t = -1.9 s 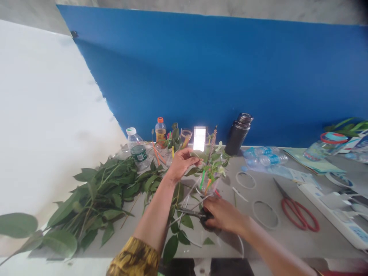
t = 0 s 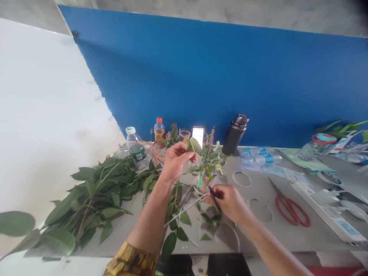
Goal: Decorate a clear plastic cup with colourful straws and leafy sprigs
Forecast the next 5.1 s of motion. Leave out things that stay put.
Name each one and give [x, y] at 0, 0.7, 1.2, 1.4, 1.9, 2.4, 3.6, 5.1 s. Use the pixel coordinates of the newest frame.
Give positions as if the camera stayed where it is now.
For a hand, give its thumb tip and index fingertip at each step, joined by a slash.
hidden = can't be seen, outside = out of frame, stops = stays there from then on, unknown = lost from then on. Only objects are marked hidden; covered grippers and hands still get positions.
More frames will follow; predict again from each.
small green leaf sprig: [194, 146] [194, 146] [195, 147] [195, 147] [199, 153] [201, 157] [202, 160] [198, 162]
black-handled scissors: [214, 198] [213, 198] [214, 198] [213, 198] [205, 214] stops
left hand: [195, 154]/[189, 154] [195, 153]/[188, 153] [196, 154]/[189, 154] [195, 153]/[189, 153] [200, 156]/[194, 156] [202, 158]/[195, 157] [203, 162]/[197, 161] [198, 163]/[196, 161]
right hand: [202, 198]/[216, 203] [203, 200]/[216, 206] [202, 199]/[218, 204] [202, 201]/[219, 205] [200, 225]/[214, 225] [198, 223]/[210, 224] [199, 224]/[210, 223] [212, 222]/[210, 216]

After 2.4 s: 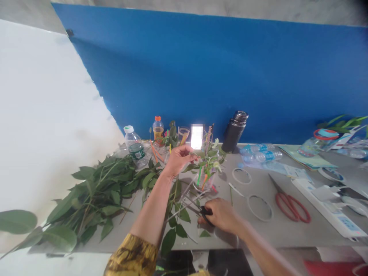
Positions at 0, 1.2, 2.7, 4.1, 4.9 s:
left hand: [200, 156]/[193, 155] [201, 160]/[195, 158] [197, 161]/[194, 159] [183, 163]/[183, 168] [206, 185]/[202, 177]
right hand: [197, 220]/[209, 221] [198, 221]/[209, 220] [211, 218]/[209, 213] [215, 190]/[216, 190] [209, 186]/[209, 181]

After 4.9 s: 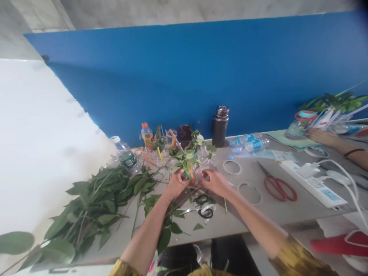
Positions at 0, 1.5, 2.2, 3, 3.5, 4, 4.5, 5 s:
clear plastic cup with colourful straws and sprigs: [193, 174] [193, 176] [189, 173] [170, 162] [154, 159] [152, 159] [155, 163] [155, 166]
left hand: [197, 181]/[193, 174] [195, 183]/[191, 177] [192, 179]/[186, 171] [175, 169]/[170, 161] [154, 163]/[147, 156] [151, 160]/[145, 157] [154, 166]/[149, 160] [159, 172]/[154, 168]

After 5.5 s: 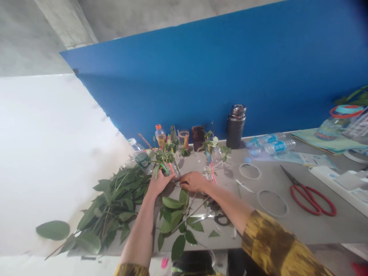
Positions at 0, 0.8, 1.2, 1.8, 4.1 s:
thin white strip: hidden [184, 183] [196, 177] [191, 180] [193, 180]
left hand: [174, 173]/[166, 168] [183, 199]/[181, 186] [195, 203]/[198, 191] [220, 184]/[215, 175] [116, 143]/[100, 148]
right hand: [182, 186]/[180, 186] [186, 180]/[185, 181] [209, 175]/[209, 176] [217, 178]/[216, 177] [216, 178]/[213, 182]

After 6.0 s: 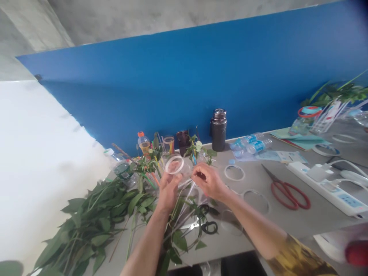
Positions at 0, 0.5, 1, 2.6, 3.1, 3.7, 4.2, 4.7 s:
empty clear plastic cup with white rim: [178, 169] [177, 170] [180, 172] [187, 174] [188, 175] [188, 170] [186, 173] [187, 175]
right hand: [193, 176]/[194, 179] [190, 179]/[191, 179] [191, 182]/[193, 180] [191, 175]/[192, 173] [190, 181]/[188, 171] [187, 178]/[192, 166] [232, 149]/[231, 158] [234, 176]/[234, 178]

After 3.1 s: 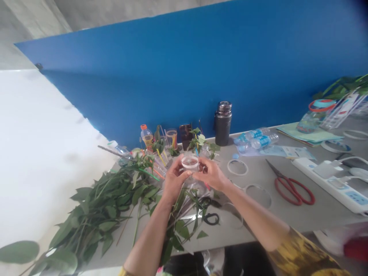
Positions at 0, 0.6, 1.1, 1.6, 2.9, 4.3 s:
empty clear plastic cup with white rim: [191, 169] [191, 164] [189, 167] [190, 169] [198, 180] [181, 176]
large thin white tape roll: [258, 196] [258, 196] [258, 196] [258, 196] hidden [213, 178]
left hand: [192, 171]/[185, 156] [194, 174]/[192, 162] [189, 172]/[190, 163] [190, 173]/[191, 165] [195, 183]/[203, 175] [174, 177]/[191, 170]
right hand: [193, 175]/[190, 165] [189, 171]/[194, 160] [236, 143]/[234, 153] [236, 170]/[236, 172] unknown

